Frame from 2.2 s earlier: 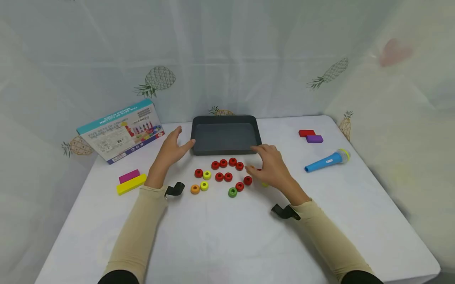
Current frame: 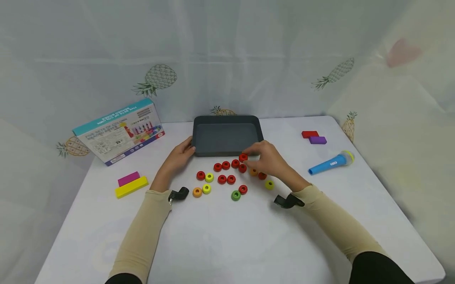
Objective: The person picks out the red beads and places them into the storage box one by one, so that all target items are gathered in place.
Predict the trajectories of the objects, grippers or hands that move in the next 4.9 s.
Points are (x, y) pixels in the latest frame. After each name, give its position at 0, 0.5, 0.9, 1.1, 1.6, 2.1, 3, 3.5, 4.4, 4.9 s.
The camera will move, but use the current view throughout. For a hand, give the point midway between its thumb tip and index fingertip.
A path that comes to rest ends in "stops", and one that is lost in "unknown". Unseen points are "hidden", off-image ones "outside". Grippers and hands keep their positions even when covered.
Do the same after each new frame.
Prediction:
red bead: (243, 158) (240, 145) (237, 141) (238, 142) (238, 144) stops
red bead: (262, 176) (262, 176) (262, 176) (262, 176) (262, 176) (262, 176) (262, 176) (263, 177) (264, 173) (260, 158)
right hand: (244, 160) (241, 146) (239, 142) (240, 143) (240, 145) (241, 144) (259, 163) (264, 175) (265, 175) (261, 160)

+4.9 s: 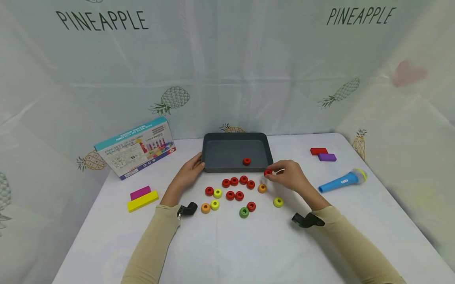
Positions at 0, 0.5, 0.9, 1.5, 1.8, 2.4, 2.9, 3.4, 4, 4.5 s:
red bead: (268, 173) (262, 160) (258, 159) (255, 162) stops
right hand: (269, 174) (263, 160) (258, 159) (256, 162) (256, 162) (256, 160) (254, 167) (252, 188) (255, 207) (253, 210)

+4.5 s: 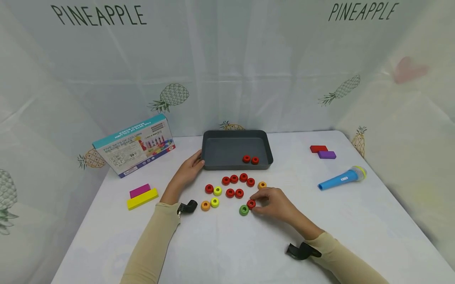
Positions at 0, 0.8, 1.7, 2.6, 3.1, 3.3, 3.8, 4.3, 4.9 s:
red bead: (251, 204) (253, 191) (251, 158) (245, 148) stops
right hand: (253, 208) (255, 194) (253, 159) (248, 148) (248, 151) (248, 150) (251, 152) (254, 167) (254, 181)

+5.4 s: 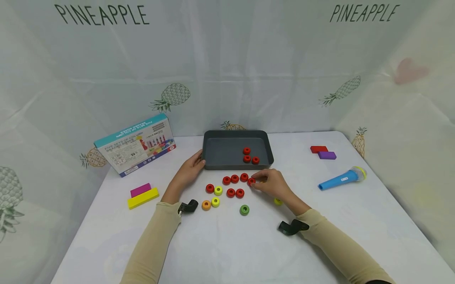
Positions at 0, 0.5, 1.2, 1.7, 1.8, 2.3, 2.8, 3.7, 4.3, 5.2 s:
red bead: (251, 181) (252, 176) (256, 150) (255, 149) (255, 149) (253, 153) stops
right hand: (253, 183) (254, 178) (257, 151) (256, 149) (256, 150) (254, 153) (255, 152) (247, 165) (240, 192) (240, 195)

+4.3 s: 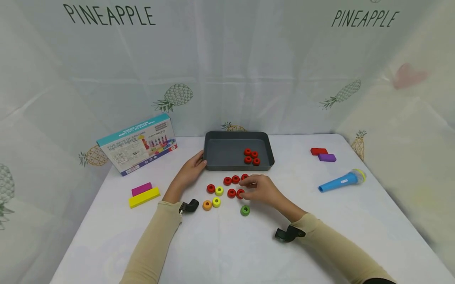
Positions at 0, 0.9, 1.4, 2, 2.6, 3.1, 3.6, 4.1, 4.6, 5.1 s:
red bead: (240, 193) (241, 193) (242, 175) (248, 145) (248, 141) (247, 144) stops
right hand: (241, 192) (241, 195) (243, 178) (249, 146) (249, 141) (248, 144) (249, 144) (249, 142) (247, 150) (247, 166)

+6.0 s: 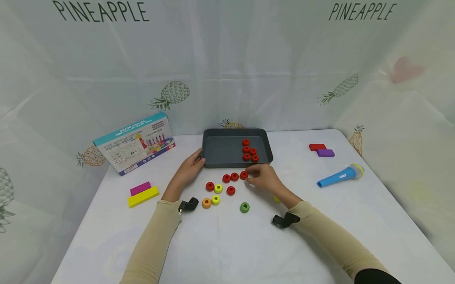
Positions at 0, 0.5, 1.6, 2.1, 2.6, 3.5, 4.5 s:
red bead: (244, 175) (244, 175) (251, 149) (254, 142) (254, 142) (254, 145) hidden
right hand: (247, 177) (247, 177) (253, 150) (256, 143) (256, 142) (255, 144) (249, 146)

